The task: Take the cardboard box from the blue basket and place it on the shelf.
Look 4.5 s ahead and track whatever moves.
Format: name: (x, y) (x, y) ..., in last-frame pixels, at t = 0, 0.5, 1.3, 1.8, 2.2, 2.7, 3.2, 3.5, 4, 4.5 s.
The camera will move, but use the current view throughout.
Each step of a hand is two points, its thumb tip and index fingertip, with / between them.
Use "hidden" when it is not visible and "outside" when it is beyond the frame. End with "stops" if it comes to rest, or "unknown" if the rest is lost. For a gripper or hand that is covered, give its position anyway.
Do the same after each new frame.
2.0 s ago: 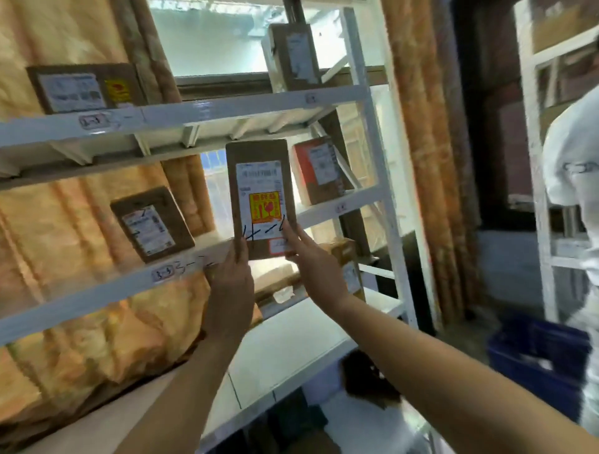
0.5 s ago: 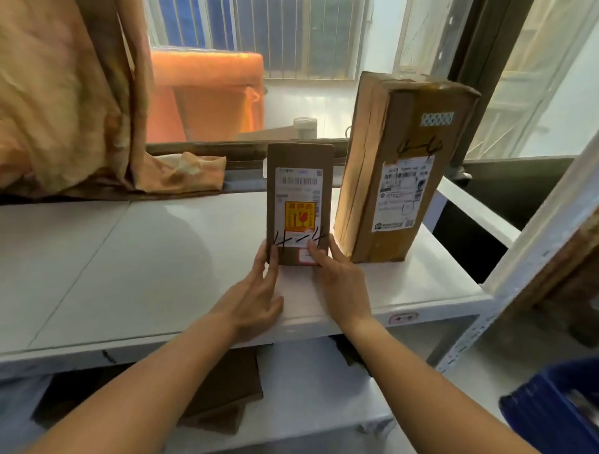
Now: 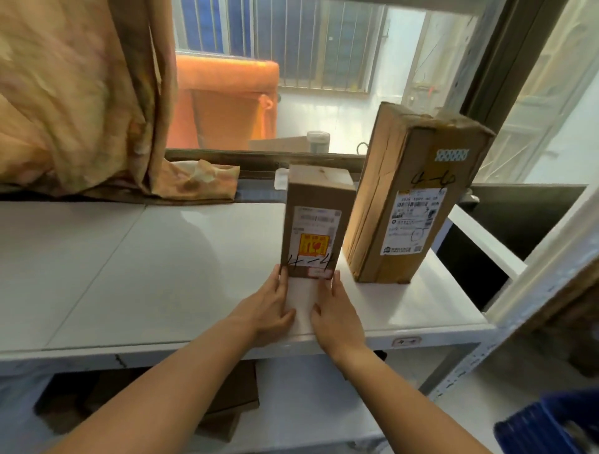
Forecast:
left hand: (300, 305)/(287, 260) (21, 281)/(61, 235) unknown
right hand: (314, 295)/(323, 258) (96, 288)/(105, 239) unknown

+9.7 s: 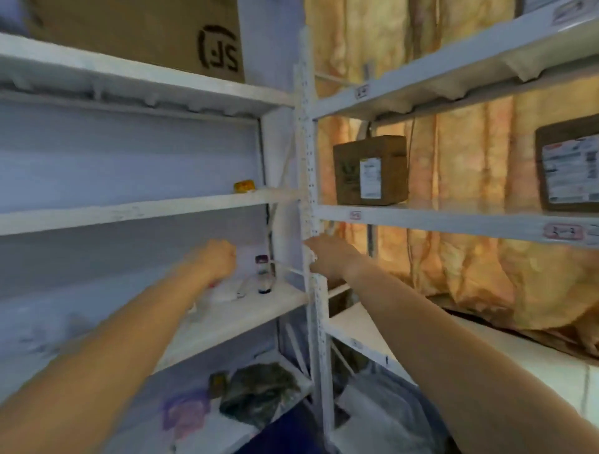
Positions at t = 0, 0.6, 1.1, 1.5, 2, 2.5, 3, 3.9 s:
small taped box marked 4-2: hidden outside outside outside outside outside outside (207, 336)
left hand: (228, 252)/(224, 259) (228, 348)/(221, 356) (207, 419)/(199, 427) outside outside outside outside (202, 365)/(194, 340)
right hand: (308, 263)/(306, 245) (261, 323)/(256, 312) (242, 396)/(238, 396) outside outside outside outside (215, 358)/(218, 330)

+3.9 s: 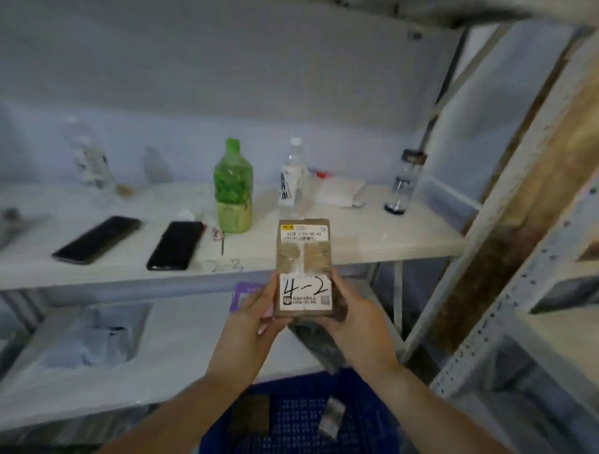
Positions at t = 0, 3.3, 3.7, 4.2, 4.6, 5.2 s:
small taped box marked 4-2: (304, 268) hidden outside outside outside outside

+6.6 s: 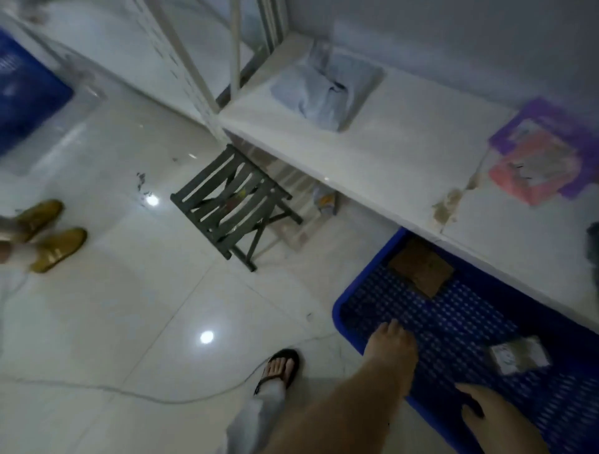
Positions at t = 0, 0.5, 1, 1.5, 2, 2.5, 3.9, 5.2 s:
plain brown cardboard box marked 4-3: (421, 267) (421, 267) (413, 283) (414, 314) (421, 298) outside hidden hidden
left hand: (400, 366)/(409, 322) (393, 311)/(391, 285) (389, 288)/(386, 265) (392, 334)/(391, 310) (399, 310)/(392, 295) (496, 390)/(490, 297) unknown
right hand: (454, 407)/(441, 384) (415, 314)/(435, 286) (426, 307)/(423, 276) (399, 348)/(408, 341) (435, 321)/(445, 319) (537, 433)/outside unknown

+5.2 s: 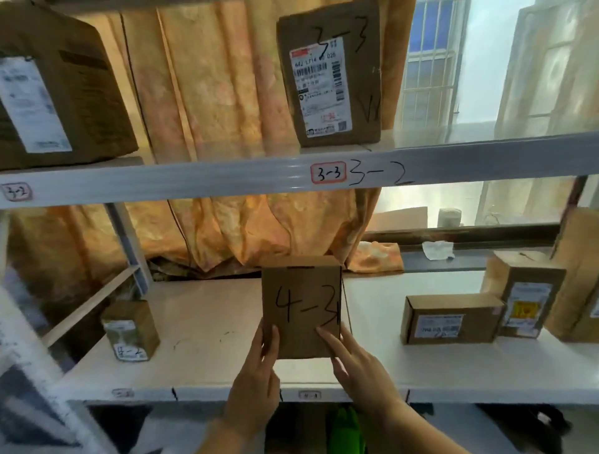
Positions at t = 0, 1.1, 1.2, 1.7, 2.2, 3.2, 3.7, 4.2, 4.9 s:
left hand: (278, 368)/(277, 324) (277, 363)/(282, 330) (272, 377)/(277, 343) (126, 400)/(145, 372) unknown
right hand: (329, 357)/(317, 325) (308, 363)/(314, 325) (309, 363)/(314, 331) (221, 369)/(215, 358) outside outside outside outside outside

